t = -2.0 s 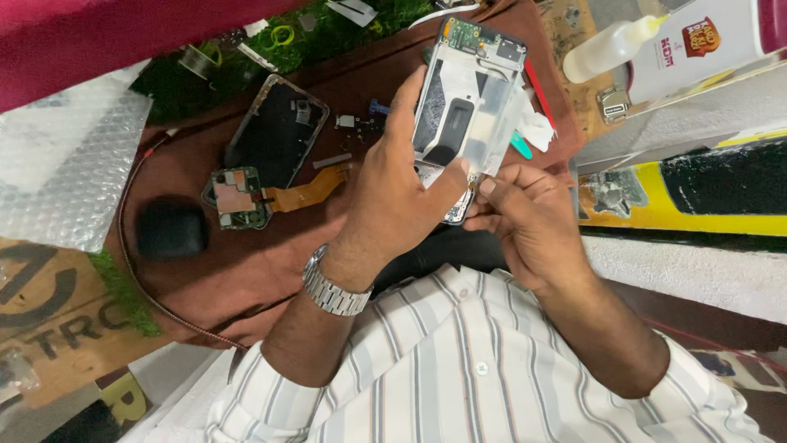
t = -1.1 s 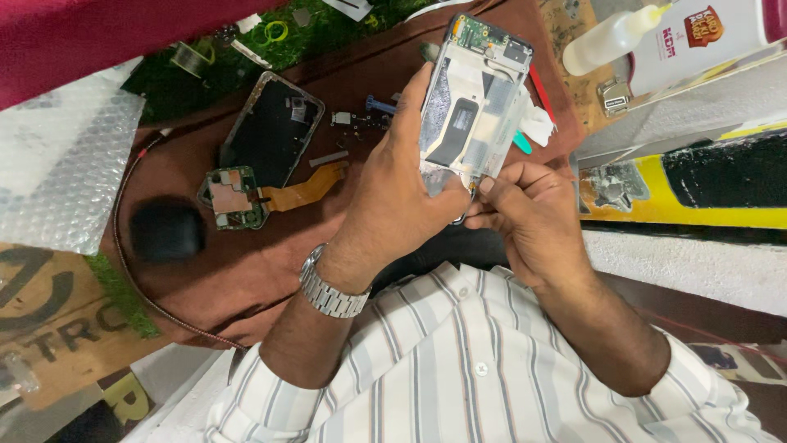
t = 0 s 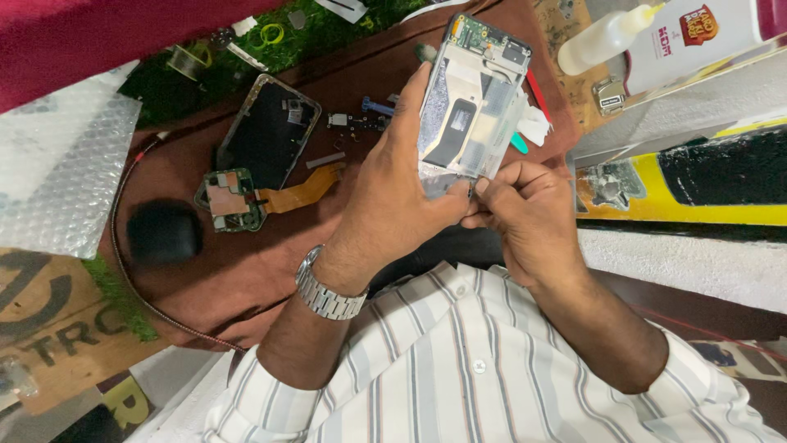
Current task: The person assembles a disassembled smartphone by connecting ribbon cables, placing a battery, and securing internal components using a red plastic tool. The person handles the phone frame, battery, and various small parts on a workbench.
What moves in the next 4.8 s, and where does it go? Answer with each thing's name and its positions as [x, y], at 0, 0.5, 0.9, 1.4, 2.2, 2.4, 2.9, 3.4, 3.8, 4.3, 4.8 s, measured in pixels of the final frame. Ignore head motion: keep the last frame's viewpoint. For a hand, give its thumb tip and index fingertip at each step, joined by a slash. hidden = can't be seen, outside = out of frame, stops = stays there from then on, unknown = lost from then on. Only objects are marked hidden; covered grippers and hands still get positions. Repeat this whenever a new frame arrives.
opened smartphone frame: [471, 114] [477, 127] [599, 175] [592, 201] [607, 186] [606, 193] [604, 201] [620, 204] [617, 202] [623, 208] [617, 205]
red tweezers: [535, 87] [535, 87] [535, 87] [535, 87] [535, 87] [535, 87] [635, 106] [765, 88] outside outside outside
left hand: [466, 187]/[424, 66] [488, 192]/[439, 76] [619, 251]/[569, 131] [656, 278]/[660, 234] [648, 251]/[581, 160] [670, 268]/[580, 156] [651, 269]/[561, 135] [671, 291]/[568, 106] [675, 286]/[550, 106] [707, 307]/[536, 100] [710, 311]/[534, 110]
right hand: [486, 184]/[488, 192] [504, 189]/[496, 197] [636, 258]/[614, 240] [684, 254]/[669, 229] [664, 258]/[656, 222] [662, 311]/[645, 254] [647, 127]/[664, 120] [744, 100]/[741, 101] outside [696, 329]/[762, 341] [695, 335]/[769, 356]

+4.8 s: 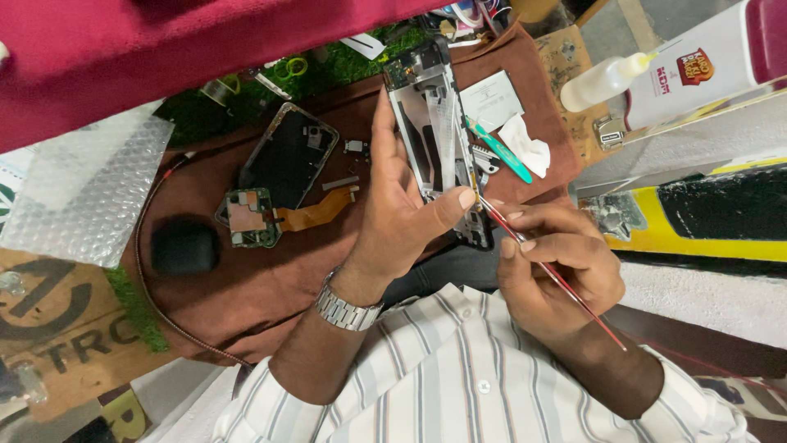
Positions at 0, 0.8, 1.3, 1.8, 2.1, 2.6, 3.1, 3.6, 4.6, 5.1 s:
opened smartphone frame: [435, 141] [432, 140] [432, 140] [432, 141] [435, 141] [436, 143] [435, 145] [441, 152] [447, 153] [450, 150]
red tweezers: [551, 272] [548, 270] [548, 267] [548, 270] [551, 269] [555, 271] [555, 274] [569, 274] [555, 265] [573, 257]
left hand: [468, 195]/[399, 86] [465, 192]/[396, 81] [462, 197]/[398, 84] [459, 192]/[399, 83] [465, 194]/[403, 82] [466, 196]/[405, 81] [463, 202]/[404, 82] [468, 215]/[410, 84] [475, 218]/[411, 87] [474, 215]/[418, 81]
right hand: [502, 239]/[532, 243] [501, 239]/[529, 240] [502, 236]/[528, 239] [502, 242]/[531, 244] [505, 241]/[533, 243] [505, 243]/[534, 242] [504, 240]/[532, 244] [511, 246]/[540, 244] [498, 234]/[530, 235] [532, 231]/[535, 220]

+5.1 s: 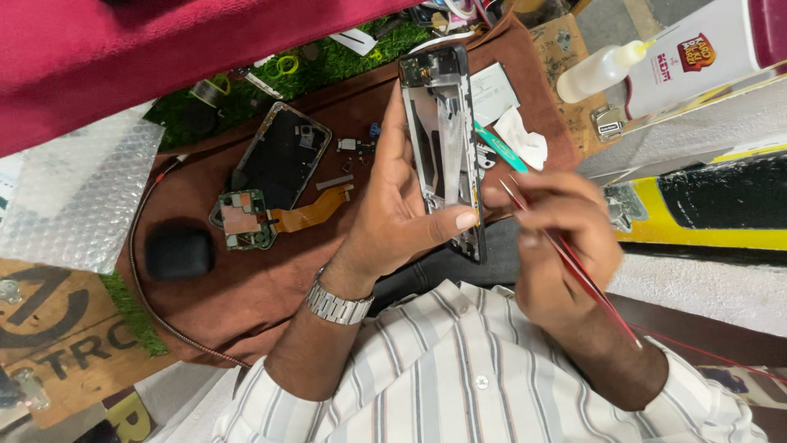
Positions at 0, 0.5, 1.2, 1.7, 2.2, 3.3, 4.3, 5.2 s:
opened smartphone frame: [444, 151] [454, 155] [412, 124] [470, 184] [463, 186] [399, 155] [149, 164] [274, 144]
red tweezers: [569, 260] [577, 234] [572, 103] [525, 113] stops
orange ribbon cable: [311, 215] [311, 215] [311, 215] [311, 215] [311, 215] [311, 215] [311, 215] [428, 192]
left hand: [471, 216]/[409, 83] [478, 221]/[411, 87] [436, 169]/[392, 83] [456, 214]/[441, 107] [414, 160]/[418, 96] [326, 121]/[416, 94] outside/[121, 125] [140, 112]/[280, 84]
right hand: [530, 230]/[532, 218] [495, 210]/[494, 206] [566, 132]/[578, 114] [552, 133]/[532, 128] [525, 171]/[504, 157] [446, 243]/[465, 198] [345, 231]/[342, 210] [465, 187]/[466, 182]

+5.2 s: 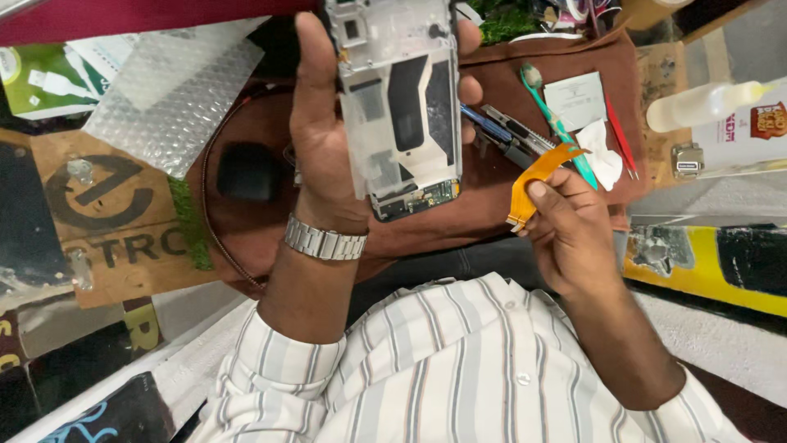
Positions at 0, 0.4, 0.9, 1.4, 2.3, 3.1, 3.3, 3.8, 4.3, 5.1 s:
opened smartphone frame: [400, 92] [464, 127] [495, 130] [540, 138] [613, 135] [616, 155] stops
orange ribbon cable: [534, 176] [571, 194] [569, 190] [580, 182] [596, 176] [605, 175] [603, 176] [598, 176] [605, 178] [604, 181]
left hand: [293, 29]/[424, 35] [405, 66]/[496, 72] [446, 81]/[531, 85] [495, 132]/[538, 114] [532, 162]/[549, 109] [530, 197]/[561, 129] [539, 200]/[563, 132] [533, 198]/[554, 132] stops
right hand: [540, 187]/[541, 182] [573, 208]/[565, 193] [568, 209]/[565, 197] [574, 197]/[566, 201] [589, 190]/[581, 186] [590, 186]/[588, 180] [587, 187]/[586, 181] [579, 190]/[579, 182] [589, 191]/[587, 181] [589, 195]/[586, 181]

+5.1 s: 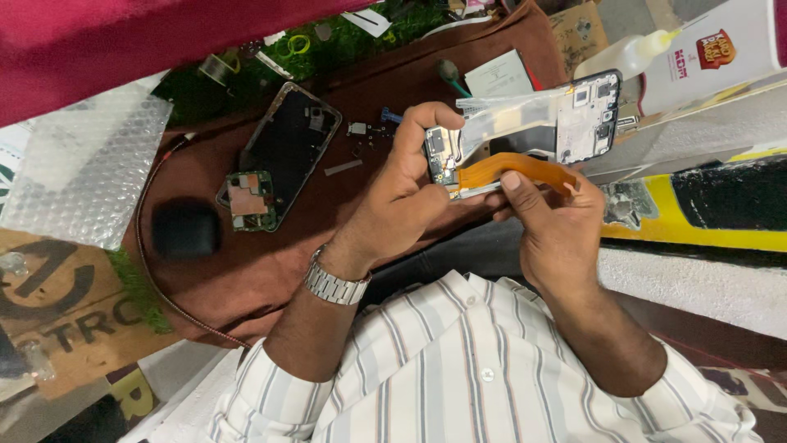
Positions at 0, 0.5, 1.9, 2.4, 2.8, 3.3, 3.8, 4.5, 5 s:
opened smartphone frame: [524, 134] [527, 135] [535, 145] [539, 145] [532, 144] [512, 117] [510, 115] [524, 120] [517, 106]
orange ribbon cable: [513, 165] [514, 162] [516, 164] [519, 165] [508, 162] [491, 131] [492, 129] [498, 140] [502, 128]
left hand: [457, 187]/[462, 124] [456, 186]/[464, 129] [457, 187]/[468, 130] [460, 187]/[466, 140] [451, 180]/[460, 121] [438, 166]/[430, 90] [425, 147]/[434, 99] [434, 162]/[447, 117] [429, 162]/[436, 114]
right hand: [514, 178]/[511, 163] [511, 175]/[509, 165] [524, 175]/[517, 167] [527, 174]/[524, 167] [518, 182]/[520, 160] [524, 180]/[626, 133] [540, 180]/[592, 146] [464, 218]/[456, 182] [458, 223]/[455, 174]

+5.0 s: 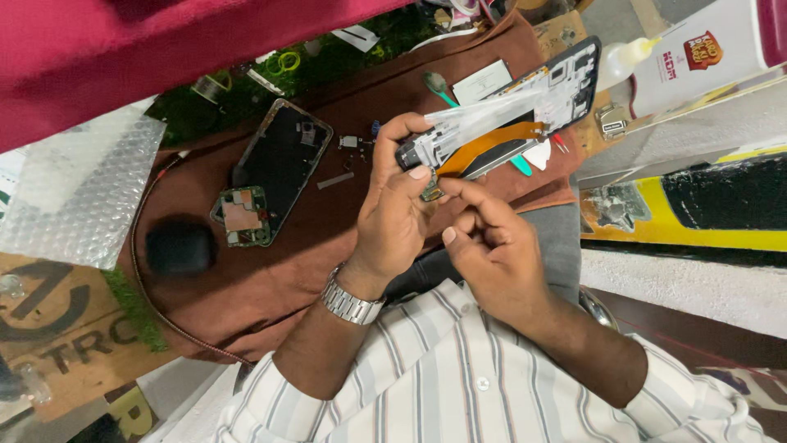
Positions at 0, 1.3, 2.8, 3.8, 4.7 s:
opened smartphone frame: [502, 118] [504, 136] [498, 142] [500, 142] [503, 147]
orange ribbon cable: [488, 140] [509, 148] [485, 155] [494, 152] [489, 161]
left hand: [418, 175]/[423, 128] [455, 196]/[447, 134] [449, 180]/[435, 121] [456, 179]/[441, 127] [452, 184]/[440, 128]
right hand: [449, 234]/[444, 186] [472, 216]/[461, 178] [528, 148]/[537, 163] [471, 169]/[556, 136] [522, 142]/[590, 131]

